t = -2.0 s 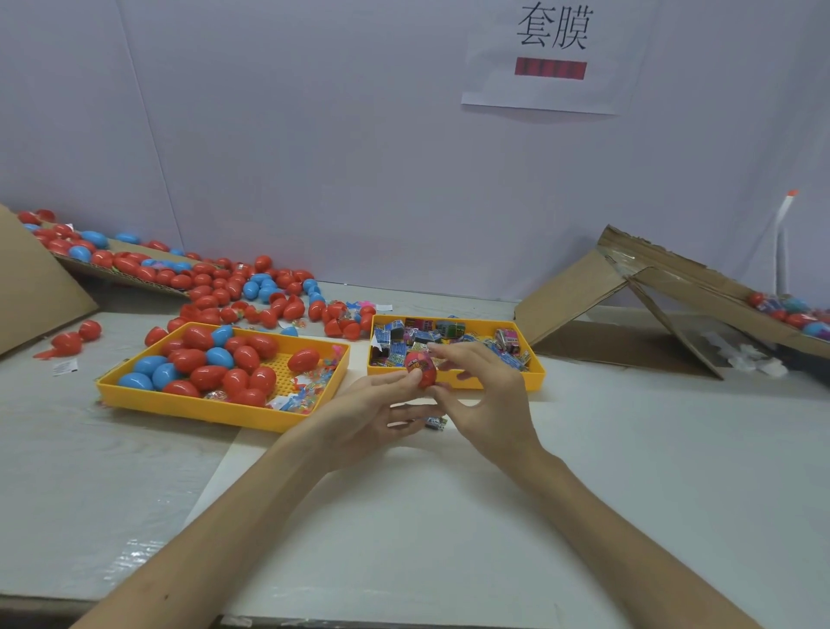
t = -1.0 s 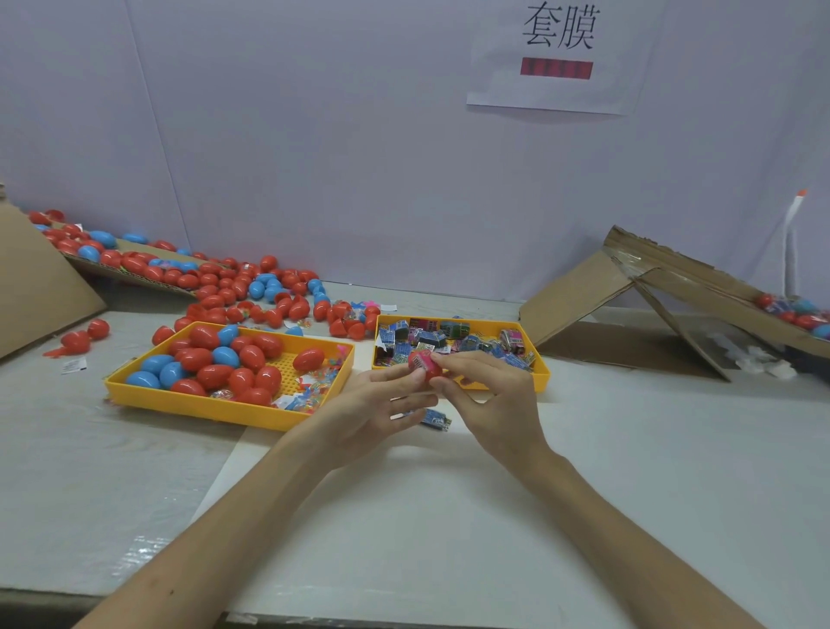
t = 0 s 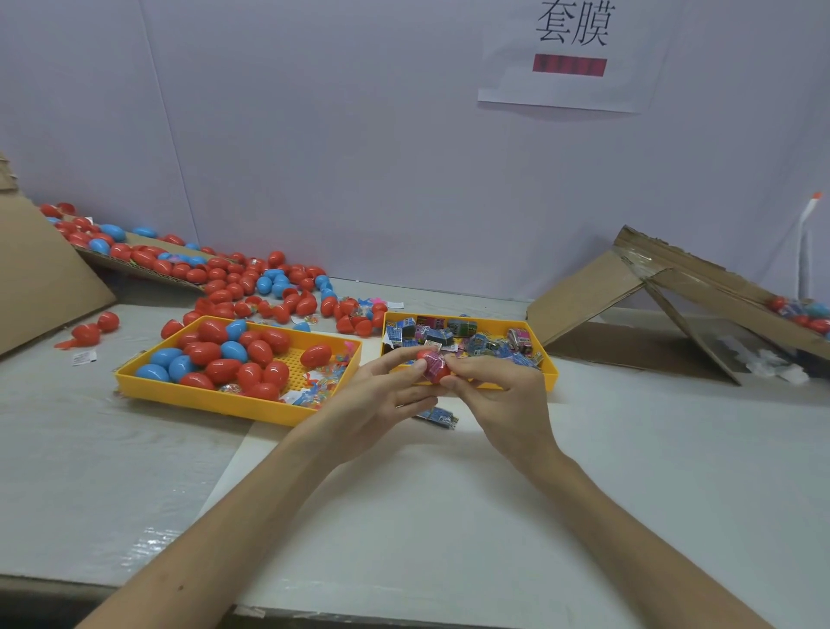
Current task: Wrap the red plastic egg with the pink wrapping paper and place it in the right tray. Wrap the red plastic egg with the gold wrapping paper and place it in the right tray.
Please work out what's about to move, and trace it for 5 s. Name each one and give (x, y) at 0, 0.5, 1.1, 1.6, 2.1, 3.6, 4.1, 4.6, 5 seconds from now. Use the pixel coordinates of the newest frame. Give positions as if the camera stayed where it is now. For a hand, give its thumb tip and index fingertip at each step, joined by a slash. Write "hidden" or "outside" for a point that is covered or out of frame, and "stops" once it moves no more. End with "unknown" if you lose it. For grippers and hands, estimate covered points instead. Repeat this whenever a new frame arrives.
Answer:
red egg with pink wrapper: (433, 364) (439, 366) (522, 279) hidden hidden hidden hidden hidden hidden
red plastic egg: (315, 355) (315, 355) (321, 355) (326, 355) (340, 352) (420, 408) stops
blue wrapper: (438, 416) (438, 416) (438, 416) (438, 416) (433, 412) (440, 420) (440, 421) (449, 420) (460, 420)
left hand: (428, 362)/(440, 347) (430, 357)/(442, 359) (343, 331)/(351, 318) (328, 358)/(333, 350) (340, 360)/(344, 337) (435, 415)/(453, 385) (436, 420)/(460, 393) (436, 418)/(453, 391) (446, 427)/(452, 395)
right hand: (447, 379)/(448, 353) (438, 378)/(437, 351) (535, 284)/(516, 284) (508, 352)/(492, 352) (445, 422)/(438, 415) (457, 418)/(445, 421) (457, 417)/(446, 419) (465, 416)/(458, 417) (471, 412)/(464, 415)

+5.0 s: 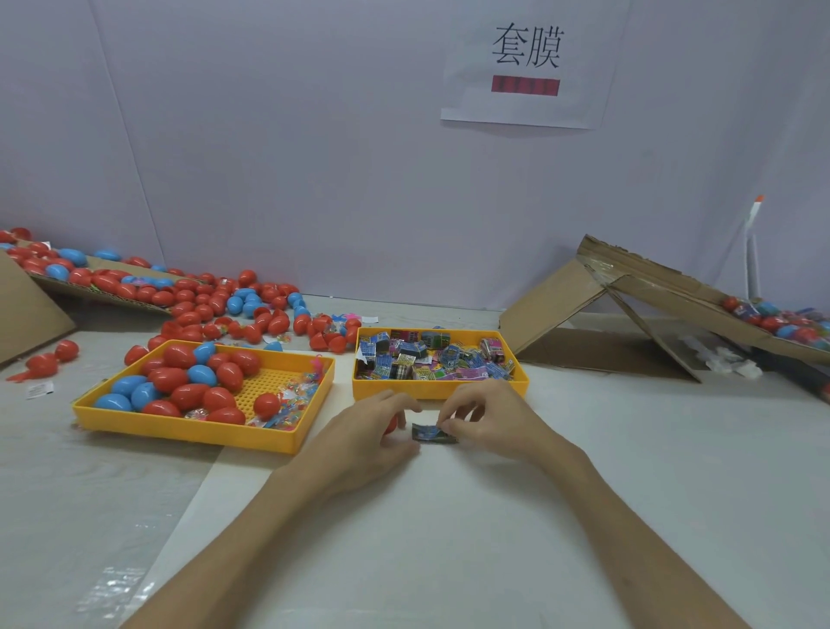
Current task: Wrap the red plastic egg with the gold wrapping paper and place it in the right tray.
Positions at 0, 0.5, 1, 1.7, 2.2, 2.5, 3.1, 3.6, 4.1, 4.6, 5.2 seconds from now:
red plastic egg: (392, 423) (383, 413) (384, 421) (382, 421) (384, 419) (377, 415) (377, 408) (379, 413) (381, 417) (377, 407) (375, 409)
blue wrapper: (433, 433) (437, 419) (440, 402) (419, 409) (413, 411) (398, 431) (433, 424) (419, 430) stops
gold wrapper sleeve: hidden (434, 424) (435, 408) (404, 412) (402, 410) (401, 398) (413, 387) (418, 393) (420, 397) (412, 399) (399, 390)
gold wrapper with white edge: hidden hidden hidden hidden hidden hidden hidden hidden hidden (429, 395) (424, 425)
left hand: (420, 441)/(425, 408) (414, 411)/(406, 414) (435, 412)/(415, 442) (416, 412)/(411, 438) (410, 406)/(403, 440) (397, 407)/(390, 436) (406, 393)/(403, 423) (408, 398)/(403, 422) (417, 404)/(400, 428) (420, 400)/(382, 417) (394, 394)/(389, 410)
right hand: (445, 424)/(438, 427) (440, 397)/(436, 401) (440, 385)/(437, 387) (427, 397)/(424, 399) (417, 404)/(410, 404) (397, 429)/(393, 429) (447, 401)/(426, 390) (438, 399)/(429, 386) (435, 393)/(431, 391) (430, 396)/(428, 390) (439, 415)/(438, 418)

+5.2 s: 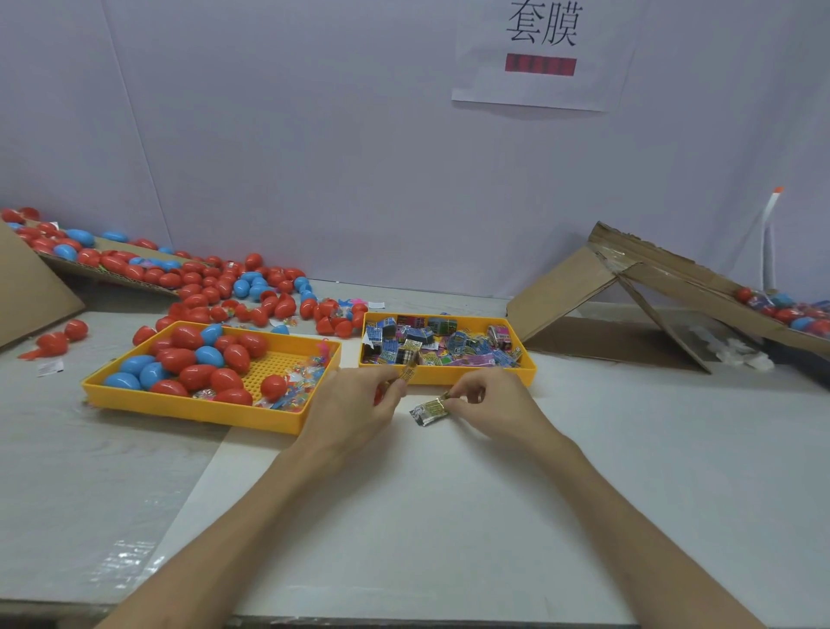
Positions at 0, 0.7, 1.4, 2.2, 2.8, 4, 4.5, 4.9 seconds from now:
red plastic egg: (381, 393) (394, 405) (387, 392) (377, 384) (378, 387) (407, 361) (412, 375) (412, 373)
gold wrapper sleeve: (406, 375) (420, 389) (433, 381) (423, 382) (420, 383) (435, 362) stops
left hand: (400, 378)/(396, 394) (428, 395)/(412, 416) (428, 389)/(423, 407) (415, 375)/(416, 383) (414, 381)/(414, 390) (409, 362)/(412, 350) (419, 373)/(419, 361) (418, 368)/(422, 357)
right hand: (445, 400)/(445, 403) (428, 390)/(429, 386) (434, 372)/(433, 363) (429, 382)/(427, 371) (427, 379)/(424, 354) (455, 360)/(443, 334) (444, 368)/(430, 346) (438, 367)/(436, 347)

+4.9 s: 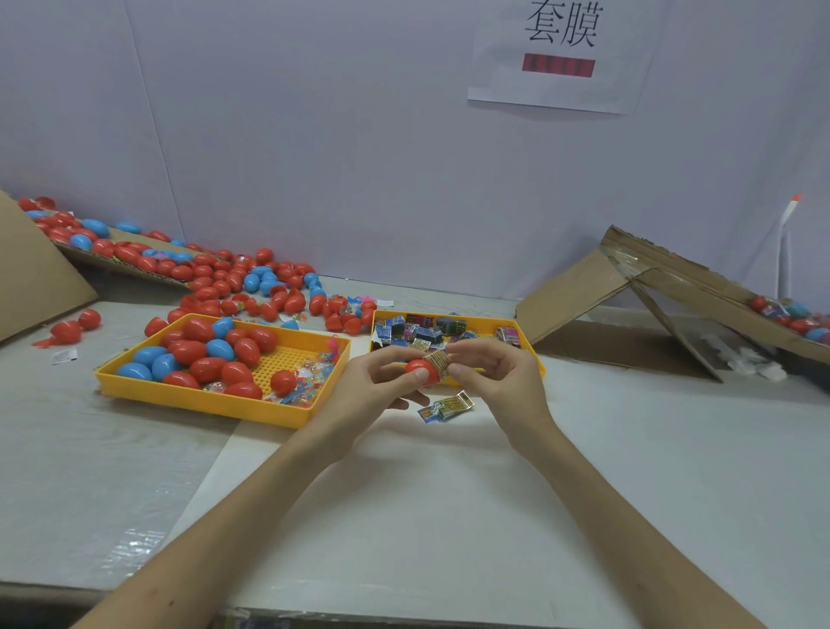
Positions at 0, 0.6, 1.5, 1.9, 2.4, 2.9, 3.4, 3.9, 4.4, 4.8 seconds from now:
gold wrapper sleeve: (438, 363) (441, 367) (439, 380) (437, 382) (434, 383) (433, 367) (429, 374) (424, 365) (427, 363) (421, 368)
left hand: (428, 367)/(432, 357) (423, 364)/(428, 350) (430, 391)/(430, 363) (429, 397)/(428, 370) (426, 397)/(432, 369) (428, 377)/(429, 354) (427, 375)/(429, 361) (421, 370)/(436, 363) (424, 361)/(433, 356) (419, 367)/(439, 357)
right hand: (448, 367)/(447, 347) (449, 366)/(451, 343) (443, 373)/(441, 371) (440, 376)/(439, 374) (434, 383)/(432, 380) (433, 376)/(434, 352) (429, 384)/(436, 340) (428, 376)/(428, 355) (429, 376)/(431, 352) (424, 383)/(425, 356)

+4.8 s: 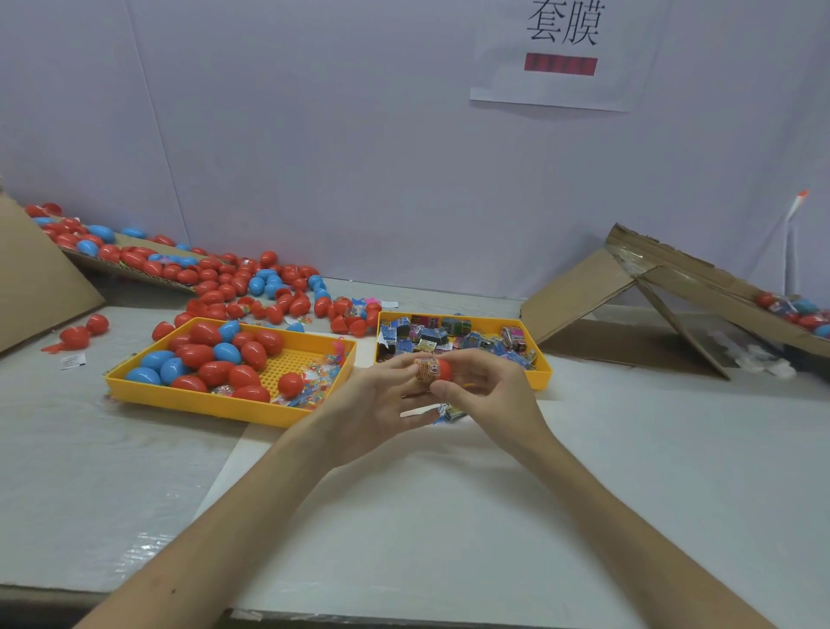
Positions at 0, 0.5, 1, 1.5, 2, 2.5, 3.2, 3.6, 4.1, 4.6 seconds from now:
red plastic egg: (434, 370) (434, 366) (436, 366) (435, 367) (439, 376) (441, 380) (445, 390) (447, 398) (435, 363) (436, 367)
gold wrapper sleeve: (428, 370) (430, 367) (432, 367) (433, 368) (439, 376) (442, 380) (446, 385) (447, 393) (439, 362) (442, 366)
left hand: (426, 368)/(445, 358) (425, 361)/(447, 350) (428, 363)/(448, 358) (431, 369)/(448, 359) (433, 380)/(448, 360) (437, 388)/(447, 364) (448, 409)/(448, 370) (452, 418)/(451, 379) (432, 366)/(444, 349) (431, 360)/(444, 369)
right hand: (431, 384)/(432, 357) (442, 375)/(433, 346) (439, 378)/(437, 341) (448, 370)/(440, 346) (450, 363)/(439, 350) (456, 359)/(438, 354) (455, 362)/(439, 372) (447, 370)/(437, 376) (451, 361)/(442, 343) (455, 366)/(443, 353)

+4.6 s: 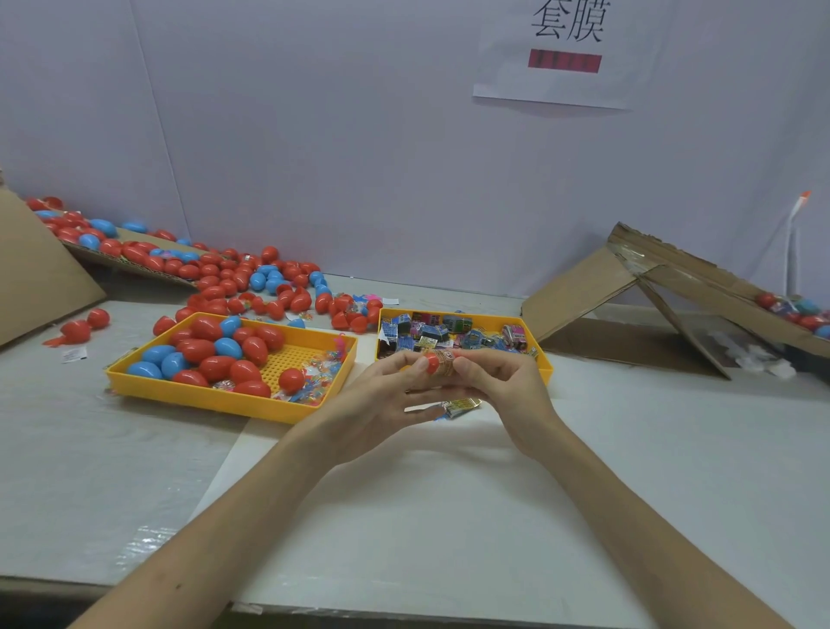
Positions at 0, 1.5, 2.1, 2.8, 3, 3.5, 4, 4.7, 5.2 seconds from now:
red plastic egg: (437, 363) (435, 364) (437, 366) (441, 370) (437, 364) (433, 356) (436, 364) (673, 237) hidden
gold wrapper sleeve: (444, 363) (438, 365) (444, 363) (446, 367) (445, 364) (436, 363) (437, 365) (673, 237) hidden
left hand: (432, 357)/(446, 366) (426, 354)/(444, 371) (436, 364)/(443, 346) (437, 371)/(452, 356) (430, 357)/(452, 352) (425, 338)/(462, 356) (427, 352)/(442, 353) (415, 360)/(419, 368) (420, 380)/(426, 377)
right hand: (456, 363)/(444, 350) (443, 371)/(437, 358) (453, 370)/(454, 367) (463, 371)/(459, 371) (458, 365)/(458, 359) (446, 364)/(440, 340) (444, 366)/(448, 342) (583, 258)/(566, 262) (497, 363)/(478, 361)

